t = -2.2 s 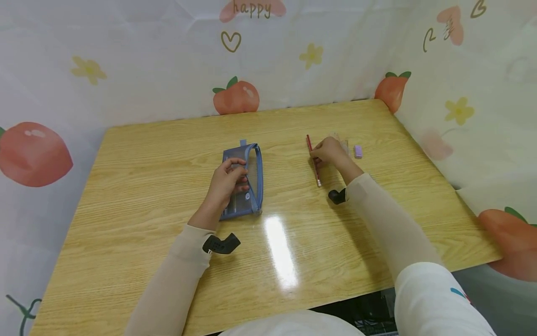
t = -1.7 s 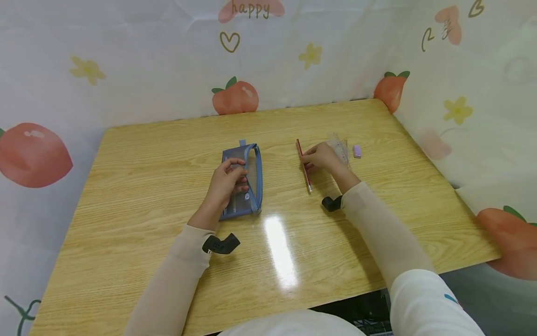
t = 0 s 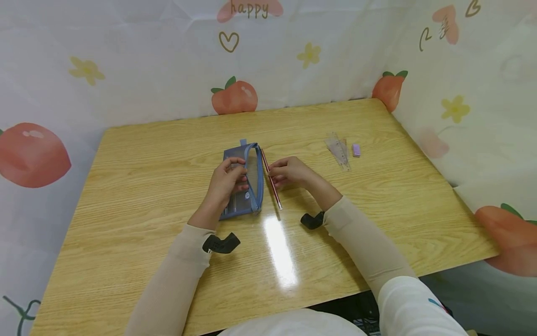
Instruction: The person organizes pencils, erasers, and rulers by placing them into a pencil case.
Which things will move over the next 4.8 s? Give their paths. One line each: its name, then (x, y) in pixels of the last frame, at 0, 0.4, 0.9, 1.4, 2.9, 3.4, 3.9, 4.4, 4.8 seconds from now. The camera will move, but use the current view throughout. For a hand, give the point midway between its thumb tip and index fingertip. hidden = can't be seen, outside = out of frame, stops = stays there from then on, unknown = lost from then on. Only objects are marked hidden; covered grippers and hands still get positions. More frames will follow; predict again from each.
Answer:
red pencil: (271, 178) (266, 178) (262, 178) (255, 174) hidden hidden hidden hidden hidden
right hand: (266, 172) (261, 172) (257, 169) (252, 167) (338, 144) stops

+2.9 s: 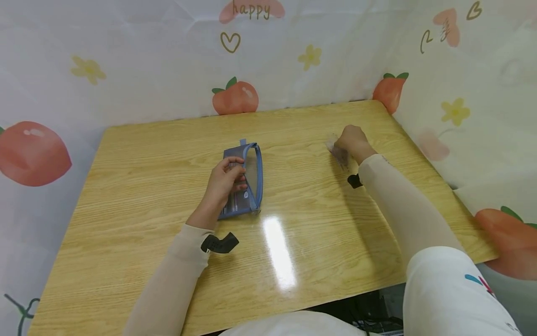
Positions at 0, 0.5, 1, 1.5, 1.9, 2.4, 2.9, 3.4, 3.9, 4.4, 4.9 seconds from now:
clear straight ruler: (339, 153) (338, 152) (338, 151) (338, 152) (337, 152) (332, 156) (320, 160) (308, 164) (288, 169) (274, 173) (268, 176)
right hand: (339, 145) (339, 144) (337, 146) (337, 146) (340, 144) (330, 143) (319, 145) (308, 148) (288, 153) (273, 157) (266, 161)

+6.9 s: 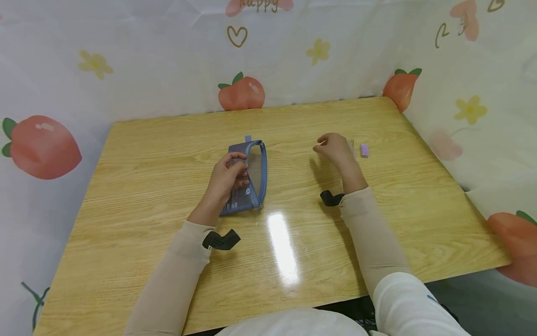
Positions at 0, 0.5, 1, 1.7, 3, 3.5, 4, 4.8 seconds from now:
clear plastic protractor: (343, 150) (342, 149) (341, 149) (337, 154) (304, 151) (293, 155) (283, 160) (271, 168)
right hand: (314, 145) (344, 148) (343, 149) (342, 148) (309, 145) (297, 148) (287, 152) (274, 161)

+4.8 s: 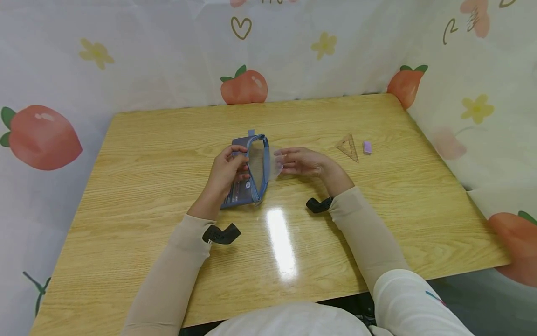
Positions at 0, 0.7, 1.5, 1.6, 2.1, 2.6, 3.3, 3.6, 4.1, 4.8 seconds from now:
clear triangle ruler: (348, 147) (348, 147) (348, 147) (348, 147) (345, 145) (344, 145) (341, 147) (338, 148) (337, 149) (326, 149)
right hand: (276, 156) (271, 159) (284, 146) (298, 139) (351, 141) (352, 147) (345, 149) (345, 150) (344, 150) (329, 143)

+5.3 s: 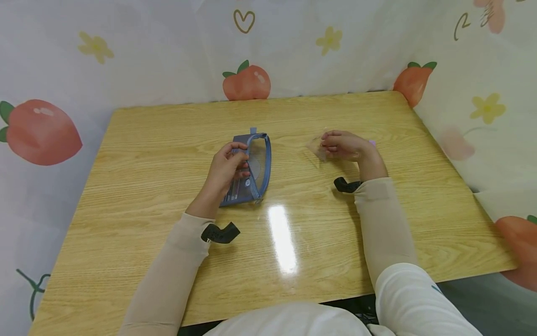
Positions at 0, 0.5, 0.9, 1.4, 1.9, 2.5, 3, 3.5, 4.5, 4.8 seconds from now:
clear triangle ruler: (319, 148) (301, 153) (292, 155) (282, 162) (272, 168) (265, 167) (259, 167) (258, 166) hidden hidden
right hand: (321, 139) (305, 145) (296, 149) (284, 154) (274, 159) (269, 161) (264, 158) (269, 150) (379, 134) (373, 140)

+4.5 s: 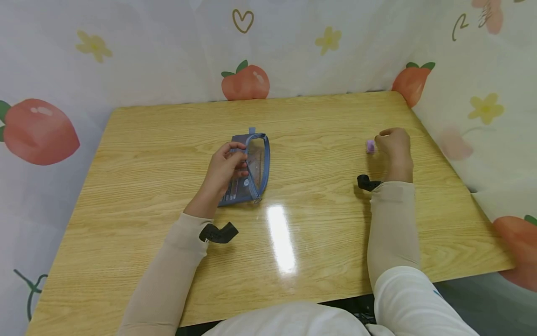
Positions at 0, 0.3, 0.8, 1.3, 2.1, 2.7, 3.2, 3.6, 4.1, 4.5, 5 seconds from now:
purple eraser: (370, 147) (370, 148) (366, 146) (356, 144) (341, 142) (325, 143) (316, 143) (311, 144) (297, 148) (281, 155) (269, 158)
right hand: (378, 135) (372, 141) (364, 144) (356, 141) (342, 139) (326, 139) (318, 140) (312, 141) (297, 144) (281, 151) (269, 154)

